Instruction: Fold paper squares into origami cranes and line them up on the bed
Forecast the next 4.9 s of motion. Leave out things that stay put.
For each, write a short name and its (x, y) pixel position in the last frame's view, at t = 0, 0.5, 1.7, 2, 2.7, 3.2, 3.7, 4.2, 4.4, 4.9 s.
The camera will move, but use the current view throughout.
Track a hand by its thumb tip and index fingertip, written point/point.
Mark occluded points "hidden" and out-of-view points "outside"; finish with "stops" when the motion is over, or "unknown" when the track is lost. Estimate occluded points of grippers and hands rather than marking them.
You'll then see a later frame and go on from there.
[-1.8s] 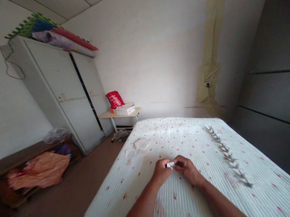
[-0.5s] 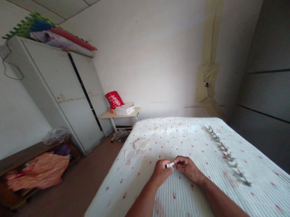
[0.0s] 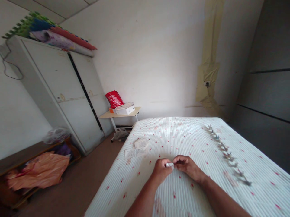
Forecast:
left hand: (171, 169)/(172, 169) (171, 170)/(171, 171) (174, 168)/(174, 160) (176, 169)/(170, 161) (175, 164)/(176, 163) (171, 160)/(172, 162) (172, 160)/(171, 162) (171, 158)/(169, 162) (172, 158)/(169, 162) (171, 161)/(168, 162)
right hand: (175, 166)/(175, 166) (174, 166)/(176, 168) (173, 162)/(174, 165) (173, 162)/(175, 164) (174, 161)/(175, 165) (173, 159)/(175, 164) stops

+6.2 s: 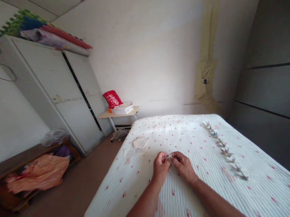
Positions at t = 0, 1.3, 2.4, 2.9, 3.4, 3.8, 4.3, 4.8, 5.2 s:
small folded white paper: (169, 157) (171, 158) (171, 164) (173, 167) (174, 167) (174, 168) (175, 167) (174, 168) (176, 165)
left hand: (170, 159)/(168, 158) (172, 160)/(169, 153) (166, 165)/(170, 167) (171, 172)/(171, 174) (171, 176)/(173, 172) stops
right hand: (172, 157)/(171, 159) (171, 159)/(171, 161) (176, 165)/(175, 168) (176, 171)/(176, 174) unknown

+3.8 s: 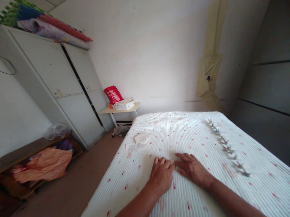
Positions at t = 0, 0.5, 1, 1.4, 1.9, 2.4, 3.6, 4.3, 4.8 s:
left hand: (172, 172)/(175, 167) (172, 172)/(176, 167) (173, 171)/(176, 168) (173, 172)/(176, 167) (173, 171)/(176, 168) (172, 172)/(175, 169) (168, 160)/(169, 160) (167, 162)/(169, 160) (167, 164)/(169, 160)
right hand: (180, 169)/(175, 163) (181, 169)/(177, 166) (180, 162)/(179, 163) (184, 161)/(181, 163) (182, 159)/(180, 158) (179, 162)/(175, 166) (178, 161)/(176, 168) (178, 162)/(176, 168) (178, 163)/(175, 164)

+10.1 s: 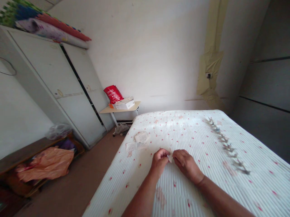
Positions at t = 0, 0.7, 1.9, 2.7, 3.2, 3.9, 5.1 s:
right hand: (175, 157)/(174, 161) (175, 156)/(175, 161) (176, 156)/(174, 159) (175, 157)/(173, 158) (175, 157)/(173, 155) (175, 160)/(172, 156) (174, 154)/(173, 159)

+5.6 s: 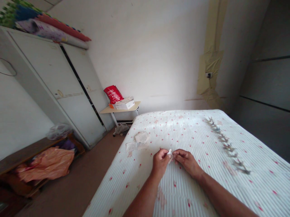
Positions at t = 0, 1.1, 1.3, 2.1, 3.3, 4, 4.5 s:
left hand: (170, 155)/(170, 158) (171, 156)/(172, 158) (172, 161)/(173, 157) (172, 162)/(174, 158) (176, 161)/(175, 154) (174, 155)/(172, 153) (174, 156)/(171, 153)

